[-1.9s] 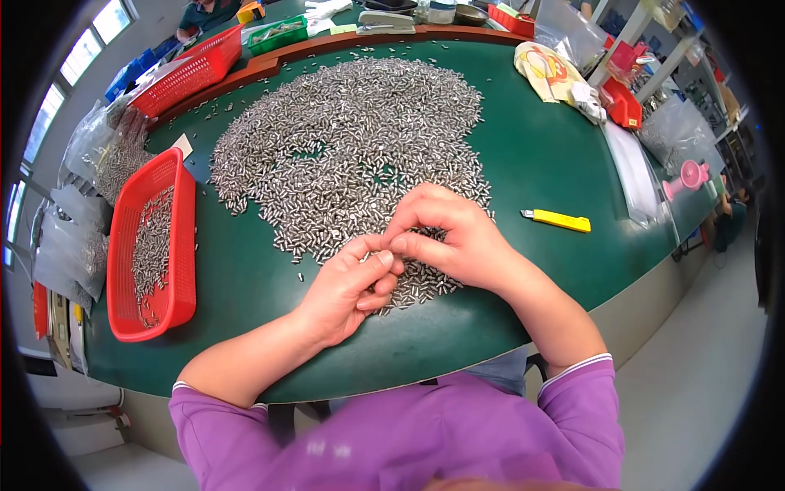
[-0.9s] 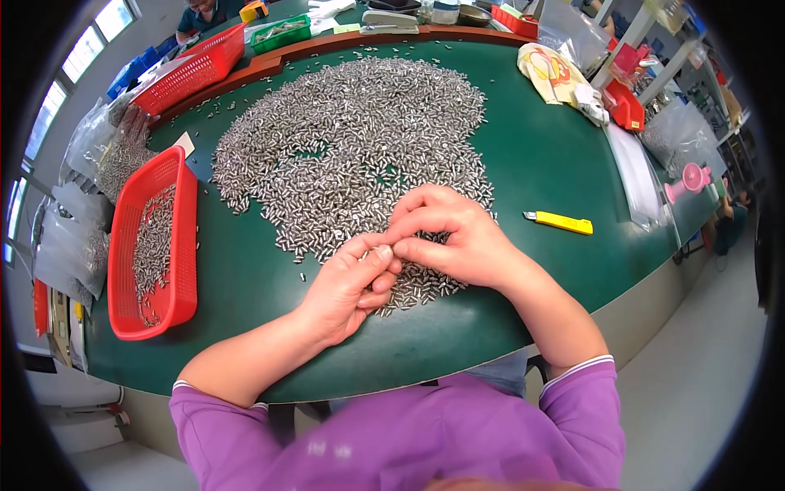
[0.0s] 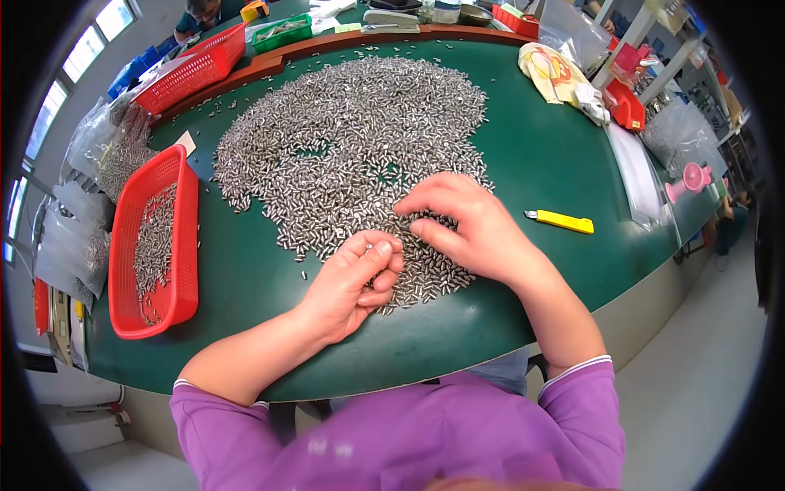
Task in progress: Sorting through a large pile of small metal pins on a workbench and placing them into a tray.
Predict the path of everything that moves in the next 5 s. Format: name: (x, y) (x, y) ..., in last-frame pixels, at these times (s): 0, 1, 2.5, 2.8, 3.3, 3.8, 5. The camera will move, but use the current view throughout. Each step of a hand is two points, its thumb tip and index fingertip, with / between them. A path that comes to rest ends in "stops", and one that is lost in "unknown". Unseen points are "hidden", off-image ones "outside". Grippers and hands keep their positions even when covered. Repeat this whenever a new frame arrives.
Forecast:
yellow utility knife: (562, 221) (562, 221) (562, 221) (562, 221) (562, 221) (564, 220) (449, 357)
left hand: (385, 245)/(395, 245) (384, 245)/(394, 245) (167, 173)/(172, 171) (123, 203)/(137, 203) (381, 278)/(392, 261) (412, 326)/(410, 320) (412, 343)/(407, 343)
right hand: (418, 226)/(408, 211) (412, 225)/(401, 209) (401, 221)/(405, 214) (392, 217)/(396, 210) (409, 293)/(405, 280) (538, 224)/(545, 193) (467, 394)/(461, 351)

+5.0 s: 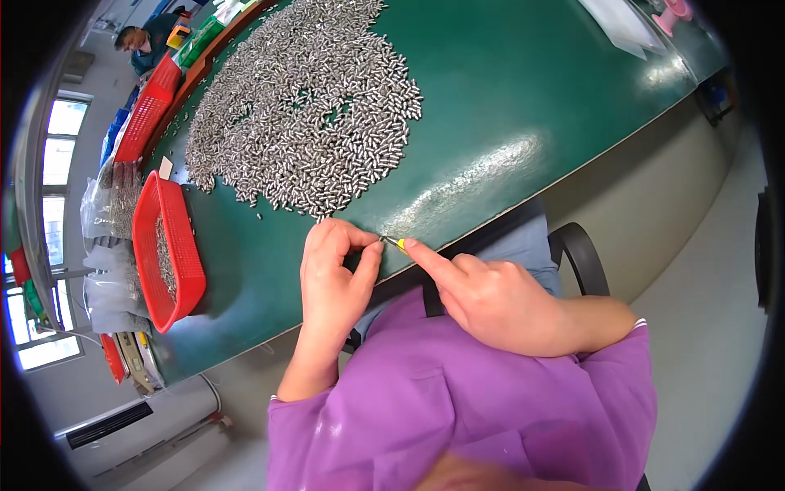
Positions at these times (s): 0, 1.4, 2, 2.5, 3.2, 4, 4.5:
yellow utility knife: (415, 252) (535, 104) stops
handful of small metal pins: hidden hidden hidden hidden (318, 155) (295, 168) (281, 176)
left hand: (375, 247)/(366, 247) (296, 232)/(289, 219) (312, 209)/(303, 199) (325, 173)/(316, 166) (317, 163)/(310, 156) (303, 177)/(311, 166) (276, 168)/(287, 175)
right hand: (452, 292)/(416, 241) (421, 245)/(400, 230) (655, 163)/(658, 150) (577, 113)/(581, 95) (346, 145)/(339, 137) (306, 172)/(298, 161) (337, 153)/(324, 134)

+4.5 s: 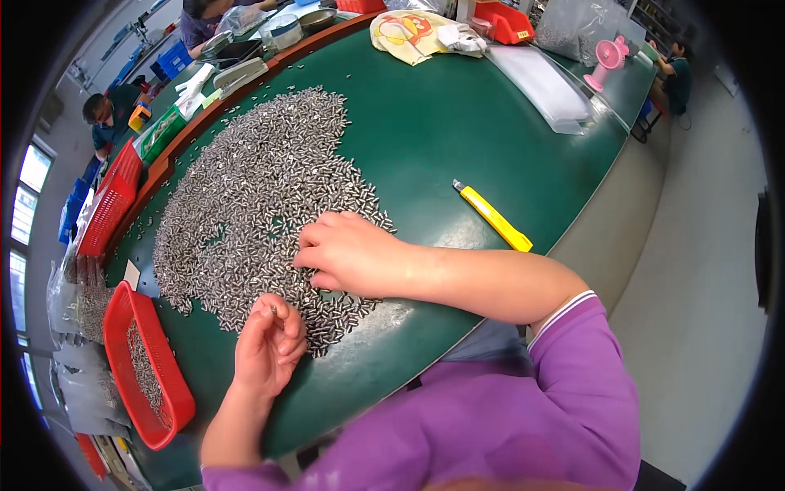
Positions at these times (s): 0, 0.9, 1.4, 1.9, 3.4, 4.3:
handful of small metal pins: (271, 312) (292, 318) (289, 315) hidden (290, 295) (304, 296)
left hand: (265, 304)/(277, 311) (292, 320)/(289, 310) (285, 313)/(291, 308) (279, 305)/(283, 294) (282, 293)/(293, 284) (302, 302)/(304, 292)
right hand: (316, 282)/(302, 265) (302, 275)/(296, 263) (304, 277)/(286, 272) (299, 307)/(285, 296) (300, 275)/(292, 269) (308, 286)/(291, 262)

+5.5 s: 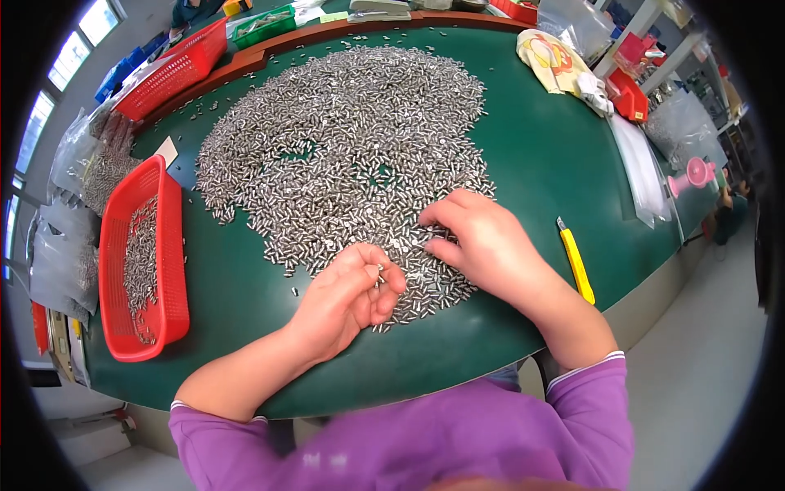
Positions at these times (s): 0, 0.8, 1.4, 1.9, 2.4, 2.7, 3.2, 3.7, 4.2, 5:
left hand: (373, 263)/(385, 261) (385, 270)/(390, 264) (389, 276)/(389, 276) (374, 257)/(398, 258) (370, 256)/(388, 243) (364, 246)/(394, 245) (376, 258)/(399, 246) (371, 257)/(390, 265) (371, 256)/(391, 256) (372, 261)/(388, 264)
right hand: (434, 245)/(431, 224) (398, 269)/(385, 249) (406, 287)/(378, 265) (419, 246)/(418, 234) (426, 245)/(419, 234) (425, 238)/(420, 229) (403, 257)/(396, 246) (410, 256)/(395, 227) (408, 250)/(399, 238) (410, 249)/(409, 241)

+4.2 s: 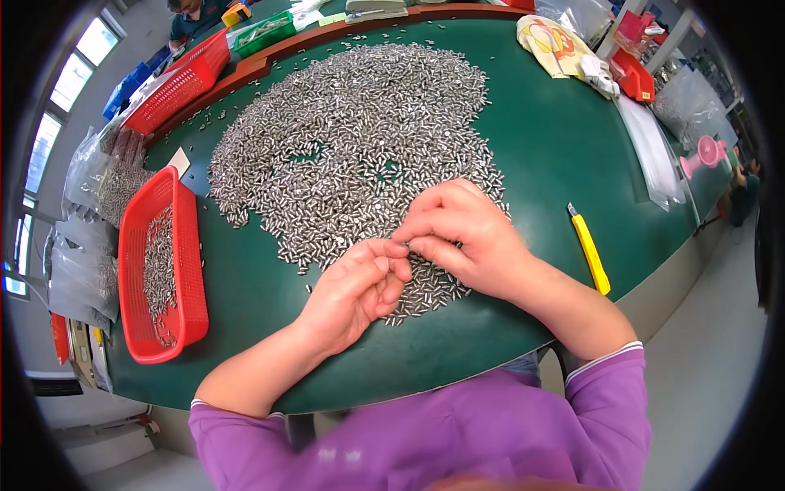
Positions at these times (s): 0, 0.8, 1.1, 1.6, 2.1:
left hand: (380, 250)/(401, 249) (382, 254)/(398, 257) (382, 254)/(396, 261) (389, 263)/(397, 263) (383, 258)/(395, 266)

